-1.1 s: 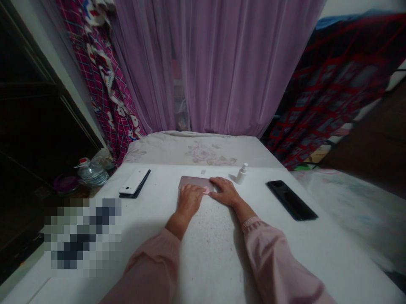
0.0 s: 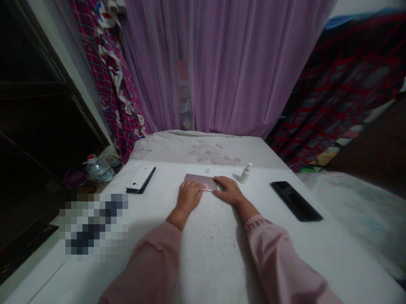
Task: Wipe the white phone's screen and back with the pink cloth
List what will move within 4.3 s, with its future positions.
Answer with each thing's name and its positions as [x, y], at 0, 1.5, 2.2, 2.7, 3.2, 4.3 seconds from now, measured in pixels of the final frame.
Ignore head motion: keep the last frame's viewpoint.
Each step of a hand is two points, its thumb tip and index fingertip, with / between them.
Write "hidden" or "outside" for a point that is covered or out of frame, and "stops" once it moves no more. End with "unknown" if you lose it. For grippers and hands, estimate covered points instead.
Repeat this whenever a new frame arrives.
small pink cloth: [205, 187] [188, 183] [188, 179] [195, 180] [206, 187] [191, 182]
left hand: [201, 190]/[206, 188] [187, 185]/[189, 185] [187, 181]/[190, 181] [194, 182]/[197, 182] [202, 189]/[207, 187] [190, 184]/[194, 182]

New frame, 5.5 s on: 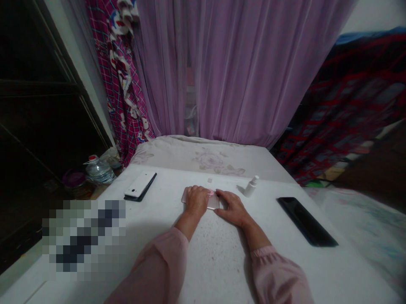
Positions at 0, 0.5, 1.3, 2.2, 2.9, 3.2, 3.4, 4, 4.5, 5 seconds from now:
rose-gold phone: [203, 198] [203, 199] [221, 203] [214, 204] [214, 203] [212, 205] stops
small pink cloth: [210, 193] [190, 188] [199, 202] [216, 205] [228, 201] [221, 206] [226, 204] [227, 202] [230, 207] [229, 198]
left hand: [208, 194]/[211, 192] [189, 190]/[193, 187] [191, 203]/[193, 198] [198, 206]/[198, 195] [206, 213]/[203, 195] [203, 215]/[202, 196] stops
right hand: [217, 210]/[215, 191] [219, 209]/[215, 191] [199, 206]/[201, 194] [219, 207]/[214, 203] [228, 204]/[225, 200] [222, 209]/[219, 205] [226, 207]/[223, 204] [227, 204]/[224, 200] [229, 209]/[226, 205] [229, 201]/[227, 197]

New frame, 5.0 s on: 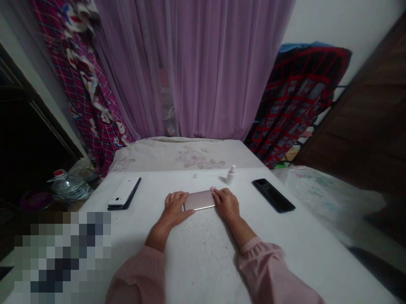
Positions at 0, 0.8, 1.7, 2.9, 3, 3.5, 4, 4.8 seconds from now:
small pink cloth: [213, 190] [195, 193] [198, 194] [208, 197] [217, 195] [216, 197] [201, 201] [202, 188]
right hand: [214, 192]/[212, 189] [195, 193]/[195, 193] [200, 195]/[198, 193] [208, 200]/[206, 197] [215, 198]/[213, 197] [215, 200]/[213, 199] [202, 203]/[199, 201] [203, 190]/[202, 190]

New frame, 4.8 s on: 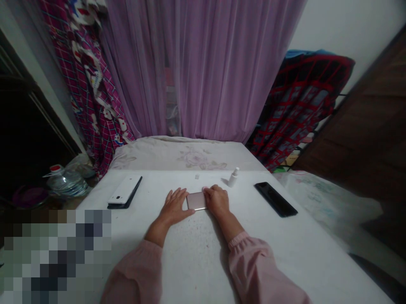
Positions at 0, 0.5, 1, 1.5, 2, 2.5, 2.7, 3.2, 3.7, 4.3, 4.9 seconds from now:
small pink cloth: [205, 189] [195, 207] [189, 196] [190, 209] [218, 205] [221, 204] [219, 201] [219, 204] [208, 196] stops
left hand: [193, 211]/[189, 194] [192, 211]/[189, 194] [191, 213]/[189, 194] [192, 214]/[190, 195] [190, 213]/[190, 195] [200, 212]/[199, 196] [202, 212]/[204, 200] [202, 213]/[205, 203] [200, 213]/[205, 211] [201, 214]/[207, 211] [203, 214]/[208, 212]
right hand: [205, 191]/[204, 191] [197, 209]/[194, 209] [191, 198]/[187, 196] [192, 211]/[187, 212] [220, 206]/[215, 206] [224, 206]/[219, 205] [221, 203]/[217, 202] [221, 207]/[216, 204] [212, 197]/[206, 196] stops

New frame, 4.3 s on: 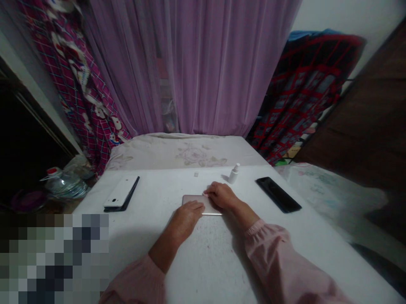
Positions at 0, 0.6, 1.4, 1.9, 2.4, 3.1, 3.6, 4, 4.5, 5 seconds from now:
rose-gold phone: [202, 204] [204, 204] [204, 201] [204, 197] [207, 203] [208, 202] [208, 201] [211, 200] [214, 207] [214, 207]
small pink cloth: [206, 194] [207, 194] [223, 194] [223, 195] [218, 192] [216, 189] [219, 212] [232, 207] [232, 201] [227, 196]
left hand: [201, 213]/[207, 210] [203, 213]/[208, 211] [204, 210]/[208, 208] [200, 208]/[202, 198] [204, 215]/[207, 212] [205, 220]/[210, 210] [204, 218]/[209, 208] [219, 218]/[214, 209] [203, 204]/[216, 195] [207, 216]/[207, 197]
right hand: [209, 194]/[203, 194] [210, 194]/[205, 194] [224, 194]/[221, 193] [224, 197]/[220, 196] [219, 191]/[217, 190] [216, 188]/[215, 189] [220, 211]/[218, 210] [233, 201]/[230, 201] [234, 202]/[230, 200] [230, 195]/[227, 196]

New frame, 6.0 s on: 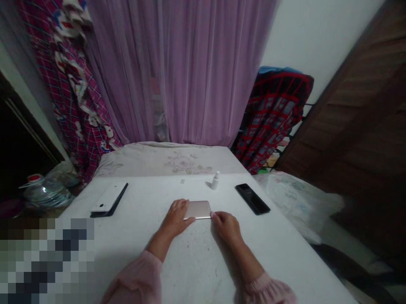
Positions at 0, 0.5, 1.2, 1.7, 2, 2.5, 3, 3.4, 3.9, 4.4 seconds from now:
small pink cloth: [213, 215] [210, 212] [206, 208] [205, 209] [204, 208] [208, 204] [211, 210] [209, 204] [207, 200] [199, 199]
left hand: [193, 218]/[191, 203] [191, 220]/[190, 206] [191, 224]/[195, 215] [191, 227]/[195, 217] stops

